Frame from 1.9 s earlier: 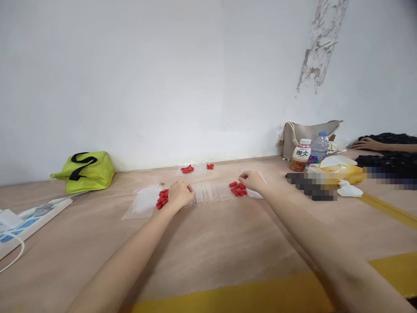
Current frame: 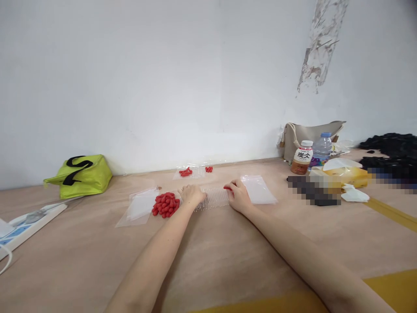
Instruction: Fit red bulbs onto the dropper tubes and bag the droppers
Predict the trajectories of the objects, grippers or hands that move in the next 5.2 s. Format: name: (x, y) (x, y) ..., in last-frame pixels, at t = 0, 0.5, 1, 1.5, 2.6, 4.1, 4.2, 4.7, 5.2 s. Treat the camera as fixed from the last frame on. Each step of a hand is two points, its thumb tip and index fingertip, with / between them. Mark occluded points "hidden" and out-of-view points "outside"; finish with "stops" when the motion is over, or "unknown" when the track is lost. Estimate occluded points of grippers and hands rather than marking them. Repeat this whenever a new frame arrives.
red rubber bulb: (227, 187) (228, 185) (208, 206) (209, 211) (211, 216) (209, 185) (220, 173) (238, 185) (236, 184)
clear dropper tube: (203, 197) (202, 183) (196, 209) (200, 211) (203, 217) (208, 199) (223, 187) (246, 190) hidden
left hand: (206, 194)/(199, 195) (202, 188)/(199, 192) (190, 212)/(194, 211) (193, 214)/(198, 212) (198, 221)/(203, 217) (201, 222)/(201, 217) (200, 222)/(202, 218) (199, 220)/(201, 221) (198, 221)/(201, 221)
right hand: (230, 190)/(224, 188) (230, 190)/(225, 187) (211, 208)/(205, 206) (211, 213)/(204, 211) (208, 220)/(207, 219) (207, 197)/(206, 194) (219, 185)/(219, 183) (240, 188)/(244, 192) (236, 196)/(242, 192)

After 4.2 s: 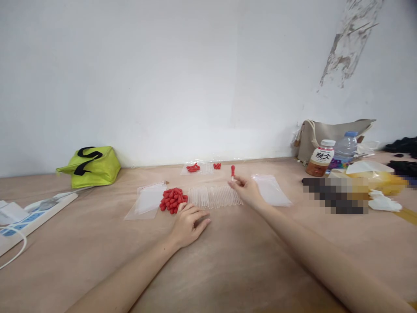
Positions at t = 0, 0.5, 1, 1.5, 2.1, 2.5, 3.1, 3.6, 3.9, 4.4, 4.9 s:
red rubber bulb: (233, 170) (249, 183) stops
clear dropper tube: (234, 185) (257, 189) hidden hidden hidden hidden hidden hidden hidden hidden hidden
red rubber bulb: hidden hidden (247, 195) (233, 191) (222, 209) (225, 207) (222, 207) (223, 211) stops
clear dropper tube: hidden hidden hidden hidden (211, 195) (212, 186) (210, 208) (212, 211) stops
left hand: (210, 220)/(211, 216) (208, 218)/(210, 219) (208, 219)/(210, 219) (200, 198)/(200, 200) (210, 191)/(205, 192) (211, 188)/(208, 191) (205, 210)/(209, 207) (205, 214)/(211, 210) (204, 214)/(212, 213) (208, 216)/(214, 216) (210, 217)/(214, 214)
right hand: (230, 183)/(229, 181) (251, 186)/(254, 191) (247, 195)/(253, 191) (237, 194)/(239, 195) (225, 213)/(223, 211) (229, 209)/(225, 207) (223, 210)/(217, 208) (221, 213)/(217, 212) (222, 215)/(217, 215) stops

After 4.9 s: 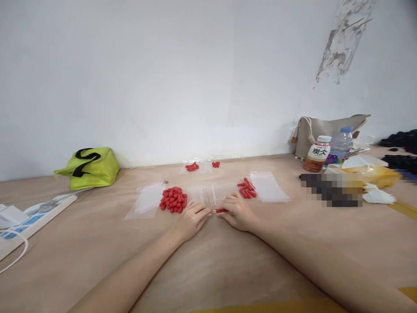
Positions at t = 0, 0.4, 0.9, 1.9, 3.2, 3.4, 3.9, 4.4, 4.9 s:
red rubber bulb: (221, 210) (220, 214) (221, 195) (248, 180) hidden hidden hidden hidden hidden
clear dropper tube: (212, 211) (211, 214) (209, 205) (256, 186) hidden hidden hidden hidden hidden
red rubber bulb: hidden hidden hidden hidden hidden (254, 190) (232, 190) (221, 216) (226, 203)
left hand: (209, 215)/(213, 212) (206, 214)/(207, 215) (206, 209)/(207, 214) (209, 212)/(210, 215) (209, 212)/(210, 216) (209, 212)/(209, 216) (205, 194)/(204, 195) (214, 189)/(209, 190) (211, 198)/(211, 199)
right hand: (219, 214)/(216, 212) (219, 216)/(217, 215) (215, 203)/(216, 196) (249, 186)/(254, 182) (256, 189)/(257, 187) (256, 191)/(256, 190) (238, 191)/(238, 196) (221, 222)/(221, 213) (225, 206)/(222, 204)

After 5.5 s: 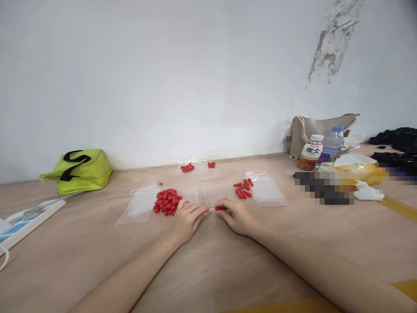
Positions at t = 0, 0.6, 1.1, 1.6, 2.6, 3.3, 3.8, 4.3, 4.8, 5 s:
red rubber bulb: (220, 209) (220, 213) (219, 216) (216, 201) (248, 178) stops
clear dropper tube: (210, 210) (211, 214) (210, 217) (205, 206) (256, 185) hidden hidden hidden hidden hidden
red rubber bulb: hidden hidden hidden hidden hidden (247, 195) (218, 208) (217, 213) (220, 206) (220, 206)
clear dropper tube: hidden hidden hidden hidden hidden hidden hidden (201, 198) (206, 189) (205, 209)
left hand: (205, 212)/(209, 211) (205, 217)/(212, 214) (207, 219)/(212, 218) (205, 210)/(205, 209) (202, 215)/(205, 216) (200, 212)/(199, 211) (198, 190)/(193, 194) (198, 192)/(195, 193) (203, 191)/(202, 195) (198, 209)/(201, 212)
right hand: (220, 212)/(214, 210) (219, 215)/(215, 215) (217, 219)/(212, 217) (210, 208)/(210, 199) (249, 181)/(251, 186) (249, 195)/(252, 195) (223, 207)/(222, 208) (217, 216)/(218, 213) (222, 207)/(216, 208) (221, 209)/(216, 207)

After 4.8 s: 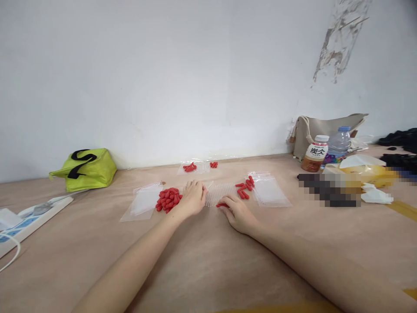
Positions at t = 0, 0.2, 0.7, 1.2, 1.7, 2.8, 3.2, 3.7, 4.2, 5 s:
red rubber bulb: (222, 205) (221, 205) (218, 212) (219, 212) (220, 217) (219, 203) (250, 169) (252, 177) hidden hidden
clear dropper tube: (208, 189) (206, 208) (208, 212) (209, 213) (210, 217) (209, 211) (257, 175) (258, 186) hidden hidden
red rubber bulb: hidden hidden hidden hidden hidden hidden hidden hidden (250, 186) (222, 212)
left hand: (205, 191)/(204, 194) (199, 208)/(202, 211) (201, 213)/(207, 212) (201, 215)/(207, 214) (203, 218)/(209, 218) (208, 220)/(211, 212) (207, 220)/(209, 218) (206, 220)/(210, 220) (206, 219)/(209, 221) (189, 198)/(189, 200)
right hand: (223, 207)/(218, 207) (222, 208)/(217, 207) (218, 215)/(211, 213) (219, 215)/(213, 214) (218, 221)/(216, 221) (213, 206)/(217, 197) (246, 172)/(248, 169) (249, 179)/(250, 175) (253, 188)/(250, 189) (228, 210)/(224, 212)

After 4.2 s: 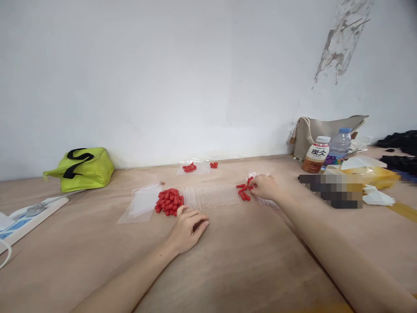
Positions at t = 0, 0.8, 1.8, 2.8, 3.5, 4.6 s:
red rubber bulb: (251, 187) (223, 214) (227, 209) (218, 214) (219, 218) (221, 204)
clear dropper tube: hidden (193, 199) (204, 196) (208, 214) (208, 218) (209, 212)
left hand: (207, 221)/(210, 223) (189, 199)/(189, 201) (203, 198)/(202, 200) (201, 219)/(208, 219) (203, 220)/(209, 221) (207, 220)/(211, 219)
right hand: (254, 189)/(251, 190) (229, 212)/(225, 213) (228, 209)/(222, 210) (217, 217)/(211, 215) (214, 222)/(213, 220) (211, 209)/(212, 204)

